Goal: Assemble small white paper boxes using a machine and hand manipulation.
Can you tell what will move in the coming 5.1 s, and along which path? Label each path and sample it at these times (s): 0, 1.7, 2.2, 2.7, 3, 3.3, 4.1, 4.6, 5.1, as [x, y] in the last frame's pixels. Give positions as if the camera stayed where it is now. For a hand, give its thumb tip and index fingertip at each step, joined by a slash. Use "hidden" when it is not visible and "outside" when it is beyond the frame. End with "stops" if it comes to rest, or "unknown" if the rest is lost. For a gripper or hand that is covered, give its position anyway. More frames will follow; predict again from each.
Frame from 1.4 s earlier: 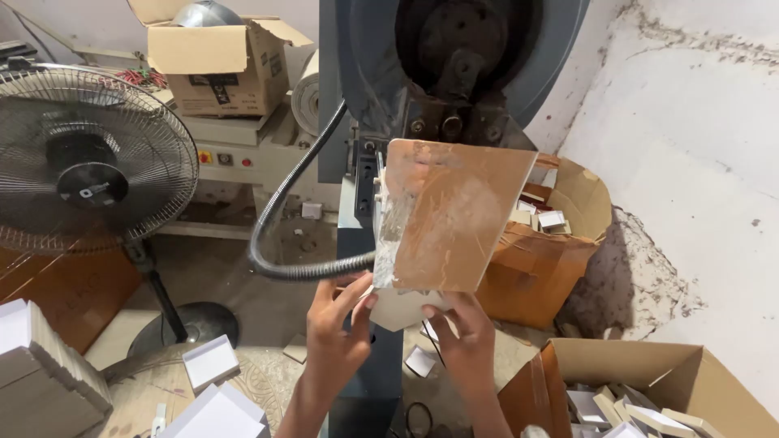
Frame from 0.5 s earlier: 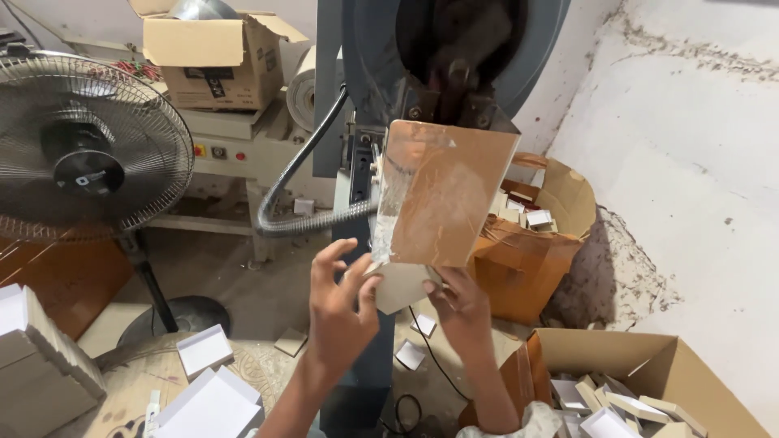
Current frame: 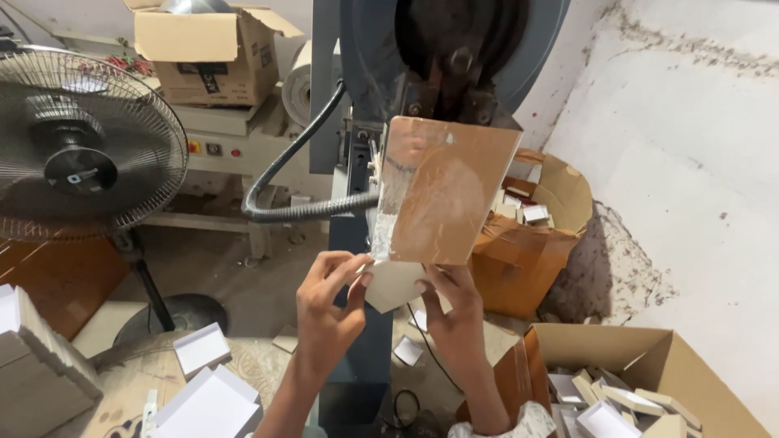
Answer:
small white paper box: [393, 285] [434, 420] hidden hidden hidden hidden hidden hidden hidden
small white paper box: [204, 409] [204, 409] [204, 409] [304, 374] [388, 343] [386, 292] [387, 291] [412, 288] [394, 289]
left hand: [362, 279]/[368, 257] outside/[375, 363] unknown
right hand: [421, 286]/[421, 261] outside/[459, 409] unknown

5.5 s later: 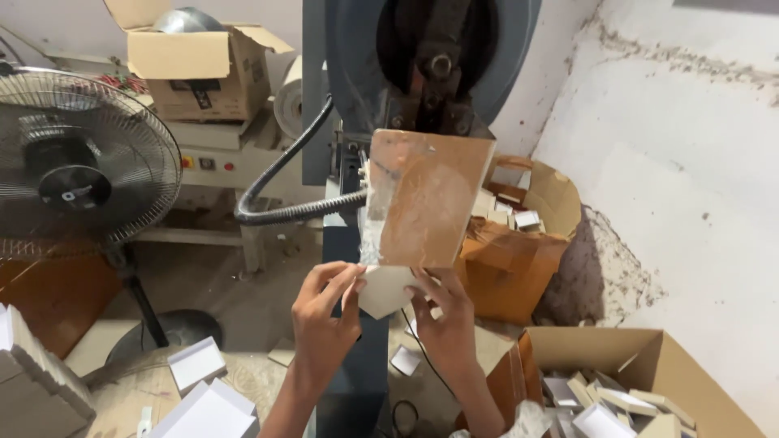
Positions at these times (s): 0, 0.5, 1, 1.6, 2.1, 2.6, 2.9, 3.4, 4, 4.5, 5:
small white paper box: [386, 290] [385, 280] [391, 371] [596, 421] hidden hidden hidden hidden hidden hidden hidden
small white paper box: [207, 414] [207, 414] [207, 414] [200, 417] [369, 366] [382, 288] [397, 285] [379, 287] [384, 288] [381, 287] [385, 303]
left hand: [357, 280]/[361, 261] [370, 302]/[344, 251] [351, 423]/[334, 308] outside [332, 355]/[327, 344] [350, 283]/[355, 269] [366, 287]/[381, 270] [344, 288]/[353, 264] [351, 283]/[359, 260] [351, 283]/[356, 260] [369, 327]/[341, 261]
right hand: [408, 289]/[412, 265] [414, 297]/[410, 272] [407, 431]/[414, 363] outside/[622, 425] [387, 386]/[398, 336] [406, 293]/[413, 273] [415, 302]/[423, 270] [403, 292]/[411, 269] [411, 290]/[415, 267] [403, 289]/[409, 264] [411, 325]/[408, 311]

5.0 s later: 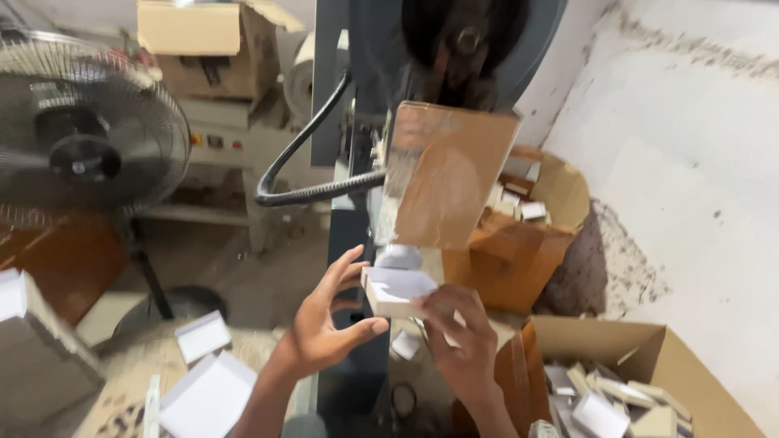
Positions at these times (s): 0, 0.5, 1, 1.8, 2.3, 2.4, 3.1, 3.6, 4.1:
small white paper box: [399, 292] [423, 363] hidden hidden hidden hidden hidden hidden hidden
small white paper box: [207, 395] [207, 395] [211, 392] [393, 280] [396, 280] [395, 282] [398, 279] [411, 259] [397, 270]
left hand: [380, 316]/[354, 248] [368, 411]/[348, 300] [226, 425]/[226, 416] [364, 267]/[368, 250] [364, 273]/[374, 254] [357, 275]/[366, 252] [366, 274]/[377, 251] [380, 277]/[400, 255] [373, 279]/[389, 255]
right hand: [423, 315]/[420, 300] [444, 435]/[460, 349] unknown

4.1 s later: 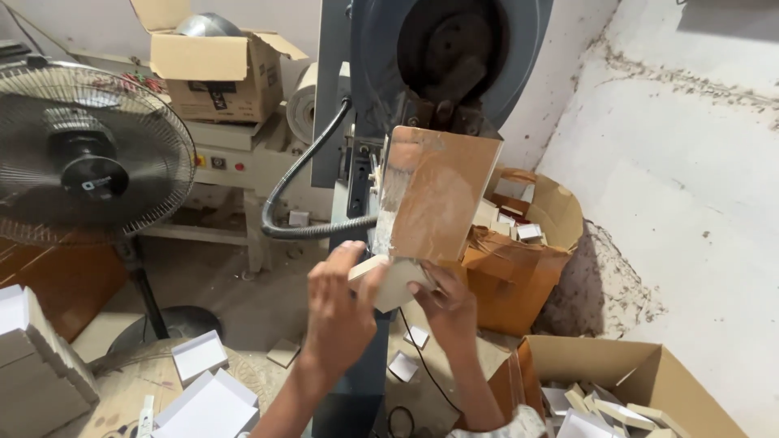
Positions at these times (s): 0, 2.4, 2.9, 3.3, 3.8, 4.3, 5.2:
small white paper box: [392, 282] outside hidden hidden hidden hidden hidden
small white paper box: [207, 409] [193, 418] [384, 320] [385, 292] [388, 294] [410, 294] [391, 287]
left hand: [367, 286]/[382, 262] outside [341, 315]/[344, 291] [348, 285]/[360, 266] [357, 289]/[361, 269] [381, 305]/[397, 287] [357, 283]/[364, 263]

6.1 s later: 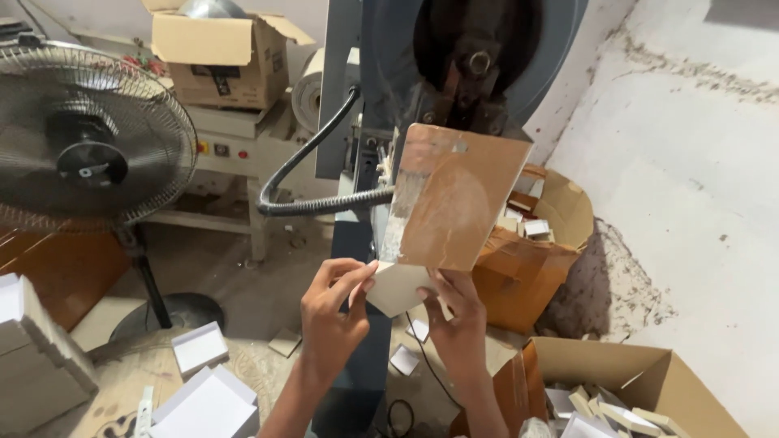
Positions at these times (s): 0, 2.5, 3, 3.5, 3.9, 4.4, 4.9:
small white paper box: [203, 405] [203, 405] [203, 405] [201, 413] [411, 304] [394, 274] [402, 281]

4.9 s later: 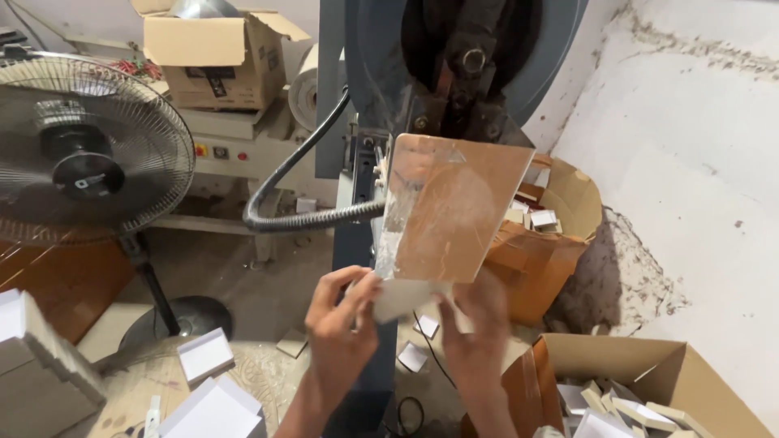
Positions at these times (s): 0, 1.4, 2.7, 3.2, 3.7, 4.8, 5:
small white paper box: [405, 298] [421, 296] outside outside outside outside outside
left hand: [365, 291]/[372, 272] [395, 301]/[401, 290] [301, 385]/[321, 376] unknown
right hand: [443, 293]/[469, 268] [424, 304]/[430, 275] outside outside outside outside outside

